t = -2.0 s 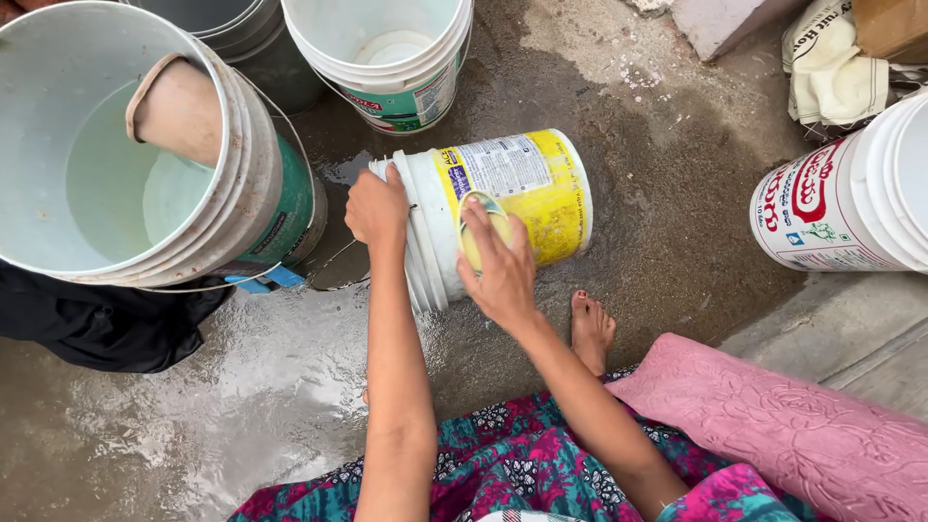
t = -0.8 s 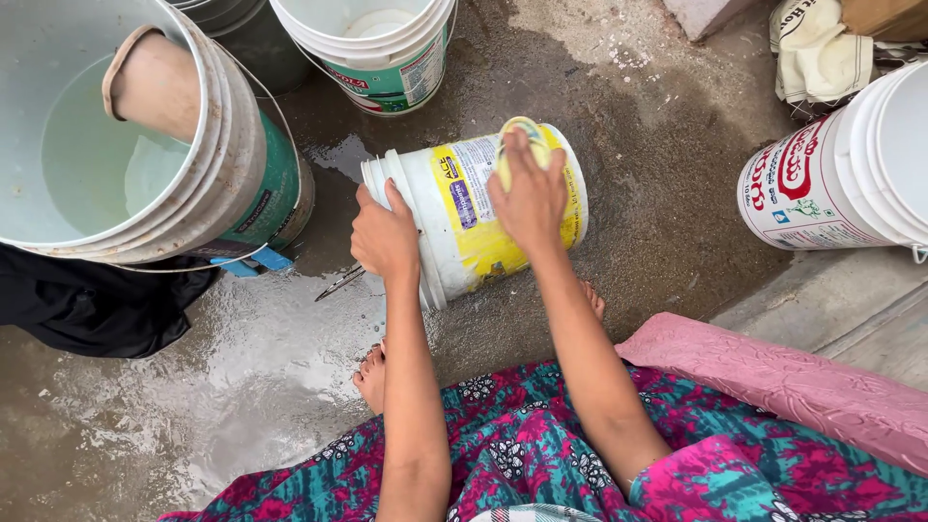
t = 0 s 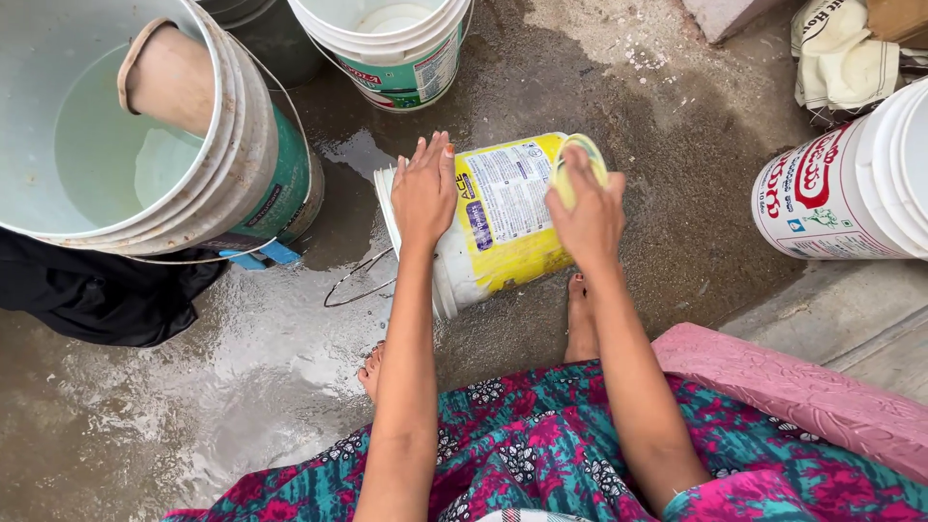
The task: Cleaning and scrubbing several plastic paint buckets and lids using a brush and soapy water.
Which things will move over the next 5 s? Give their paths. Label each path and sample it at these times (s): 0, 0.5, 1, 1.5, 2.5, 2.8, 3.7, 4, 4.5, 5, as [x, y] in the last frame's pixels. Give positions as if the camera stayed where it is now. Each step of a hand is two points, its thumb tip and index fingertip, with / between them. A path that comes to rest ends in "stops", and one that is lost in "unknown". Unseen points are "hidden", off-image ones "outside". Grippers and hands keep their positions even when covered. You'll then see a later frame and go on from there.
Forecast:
white paint bucket with yellow label: [486, 220] [493, 217] [493, 218] [507, 223] [500, 217] [499, 211] [501, 204] [504, 199] [498, 195] [475, 165]
yellow oval scrub brush: [579, 171] [603, 152] [594, 143] [596, 140] [568, 192] [585, 197] [524, 236] [526, 223] [504, 247] [525, 248]
left hand: [444, 149]/[443, 133] [445, 151]/[459, 119] [436, 155]/[456, 119] [438, 153]/[456, 113] [455, 131]/[466, 102] [452, 119]/[465, 94] [461, 95]/[468, 88] [468, 94]/[469, 90] [462, 86]/[462, 90] [447, 86]/[443, 89]
right hand: [551, 194]/[566, 153] [560, 171]/[574, 133] [555, 164]/[571, 122] [559, 159]/[576, 119] [534, 211]/[560, 162] [555, 216]/[580, 168] [502, 255]/[516, 215] [497, 242]/[516, 199] [477, 263]/[495, 224] [509, 256]/[531, 218]

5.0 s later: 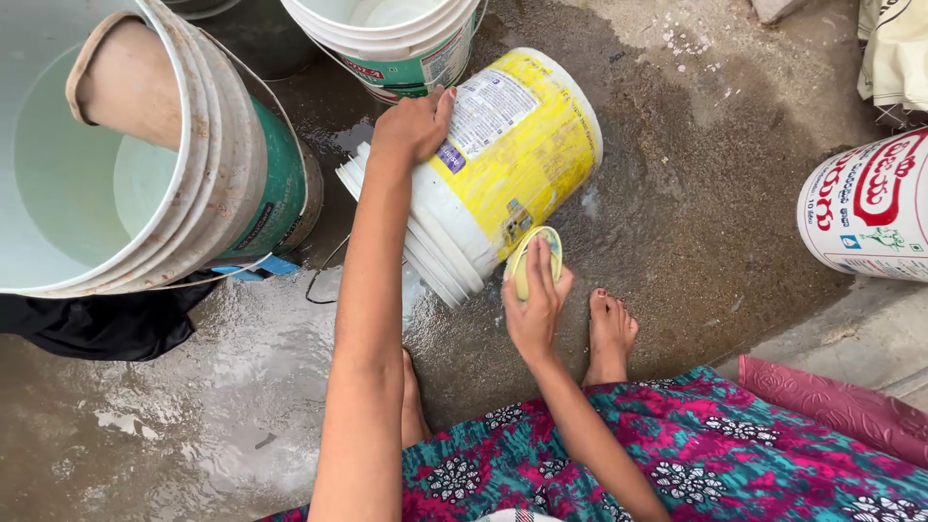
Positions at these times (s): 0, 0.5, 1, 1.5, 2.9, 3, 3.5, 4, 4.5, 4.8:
white paint bucket with yellow label: [478, 171] [476, 176] [508, 217] [500, 215] [524, 251] [519, 252] [510, 267] [512, 266] [496, 263] [523, 226]
yellow oval scrub brush: [534, 264] [569, 164] [543, 204] [511, 238] [625, 133] [571, 184] [523, 242] [592, 121] [583, 117] [519, 265]
left hand: [446, 85]/[442, 85] [473, 113]/[445, 93] [481, 161]/[493, 135] [414, 178]/[426, 149] [460, 243]/[449, 206] [460, 245]/[444, 209] [467, 320]/[433, 236] [495, 330]/[446, 237] [436, 286]/[391, 216] [374, 197]/[365, 164]
right hand: [517, 271]/[541, 232] [546, 184]/[576, 132] [516, 237]/[522, 184] [510, 279]/[481, 235] [599, 165]/[597, 109] [551, 224]/[538, 169] [533, 260]/[506, 209] [572, 151]/[567, 120] [555, 144]/[556, 97] [511, 301]/[492, 255]

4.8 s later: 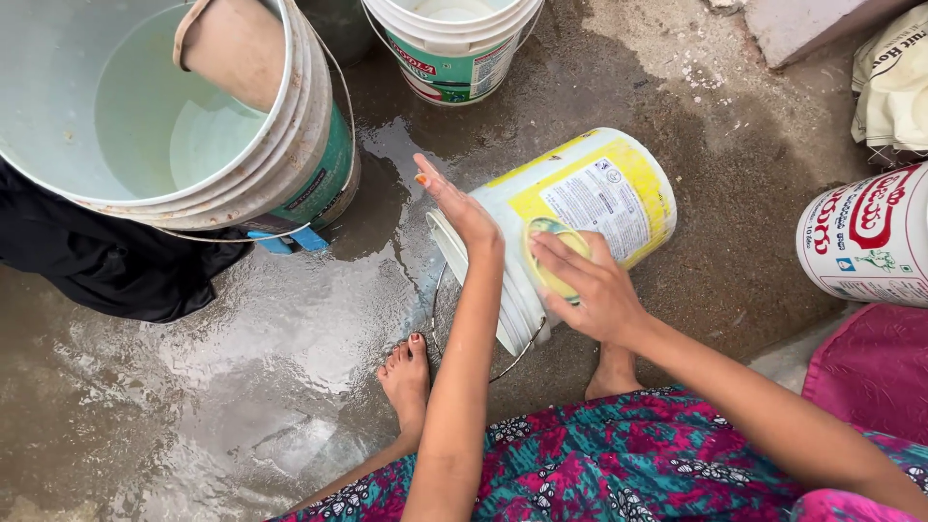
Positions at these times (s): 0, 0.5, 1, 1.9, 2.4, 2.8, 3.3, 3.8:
white paint bucket with yellow label: [558, 229] [557, 233] [555, 239] [558, 245] [556, 243] [558, 242] [560, 243] [557, 250]
yellow oval scrub brush: [558, 258] [556, 276] [579, 283] [574, 273] [552, 251] [558, 236] [566, 312] [570, 320]
left hand: [427, 182]/[416, 156] [447, 159]/[422, 140] [454, 159]/[428, 137] [472, 162]/[445, 132] [469, 162]/[448, 130] [469, 162]/[451, 131] [441, 193]/[441, 152] [426, 206]/[450, 163]
right hand: [545, 292]/[535, 245] [535, 301]/[538, 259] [556, 304]/[570, 263] [548, 299]/[573, 256] [529, 275]/[538, 227] [535, 265]/[535, 217] [546, 332]/[545, 291] [553, 348]/[554, 309]

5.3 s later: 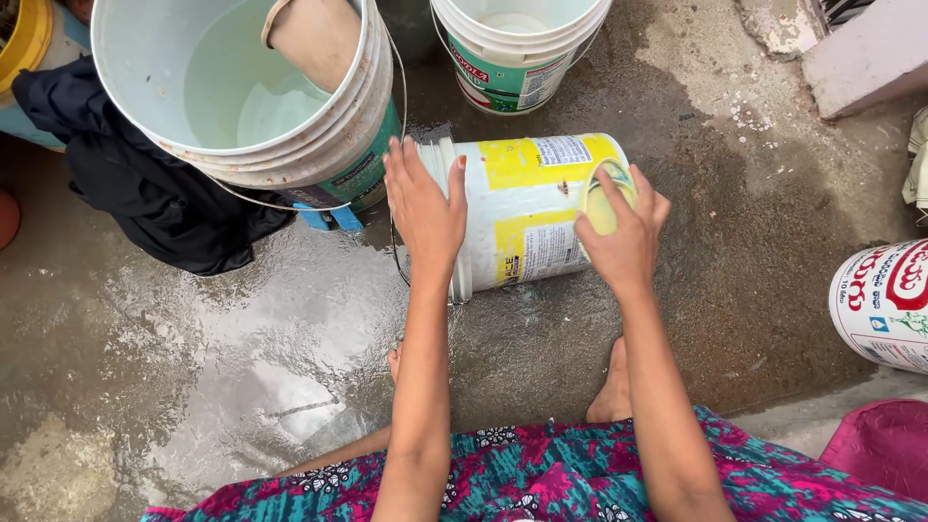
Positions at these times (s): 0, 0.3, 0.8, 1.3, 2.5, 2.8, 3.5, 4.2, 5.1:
white paint bucket with yellow label: [519, 212] [521, 202] [522, 201] [519, 201] [517, 210] [522, 215] [527, 219] [525, 225] [526, 229]
yellow oval scrub brush: [609, 199] [532, 201] [552, 207] [551, 205] [634, 150] [524, 223] [638, 165] [531, 162] [624, 163]
left hand: [462, 160]/[409, 137] [476, 110]/[456, 77] [450, 134]/[453, 89] [449, 144]/[453, 97] [461, 185]/[465, 132] [450, 212]/[459, 153] [468, 228]/[467, 170] [479, 234]/[469, 182] [487, 245]/[469, 197]
right hand: [582, 226]/[600, 178] [512, 232]/[515, 181] [532, 230]/[544, 179] [533, 234]/[539, 186] [597, 163]/[617, 124] [505, 250]/[508, 200] [599, 178]/[615, 141] [512, 177]/[512, 144] [602, 160]/[611, 132]

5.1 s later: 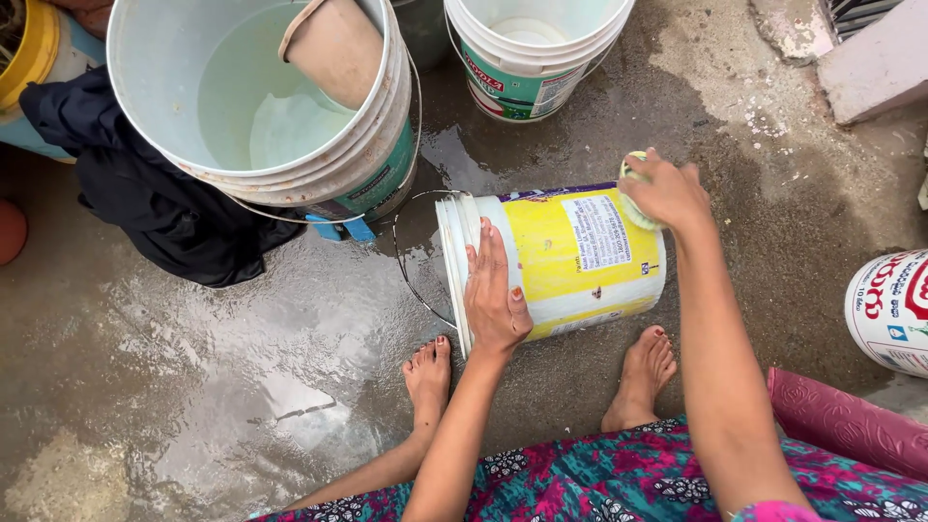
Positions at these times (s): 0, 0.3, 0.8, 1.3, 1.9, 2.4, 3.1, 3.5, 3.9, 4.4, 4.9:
white paint bucket with yellow label: [554, 265] [554, 271] [557, 258] [540, 229] [542, 220] [533, 219] [543, 220] [555, 258] [564, 281] [541, 275] [549, 251]
yellow oval scrub brush: [644, 190] [525, 220] [547, 259] [530, 248] [587, 243] [567, 258] [659, 204] [616, 241] [682, 237] [622, 230] [558, 170]
left hand: [515, 282]/[493, 230] [506, 279]/[478, 227] [478, 234]/[470, 182] [444, 115]/[460, 105] [461, 104]/[470, 95] [481, 105]/[480, 99] [508, 108]/[501, 101] [521, 225]/[506, 188] [594, 273]/[572, 216] [581, 270]/[556, 208] [514, 204]/[496, 178]
right hand: [621, 187]/[629, 158] [513, 242]/[504, 200] [523, 285]/[517, 232] [511, 271]/[516, 221] [561, 261]/[580, 220] [543, 276]/[554, 238] [617, 218]/[646, 177] [587, 257]/[604, 215] [640, 267]/[662, 221] [589, 263]/[600, 208] [527, 181]/[544, 139]

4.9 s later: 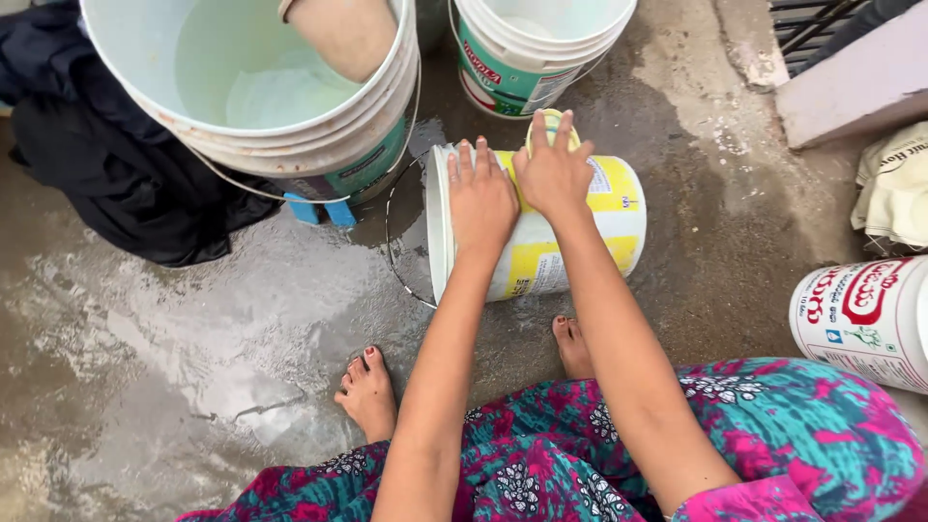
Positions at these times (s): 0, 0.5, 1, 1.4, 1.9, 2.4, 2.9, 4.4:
white paint bucket with yellow label: [536, 225] [533, 224] [536, 222] [541, 209] stops
yellow oval scrub brush: [551, 145] [540, 145] [629, 168] [653, 190] [644, 183] [657, 198] [609, 220] [588, 193]
left hand: [507, 174]/[490, 147] [502, 167]/[481, 138] [502, 148]/[479, 120] [501, 131]/[480, 109] stops
right hand: [520, 153]/[540, 113] [523, 172]/[524, 118] [604, 193]/[621, 142] [616, 213]/[641, 166] [610, 203]/[635, 156] [629, 217]/[651, 173] [579, 249]/[589, 200] [564, 216]/[577, 164]

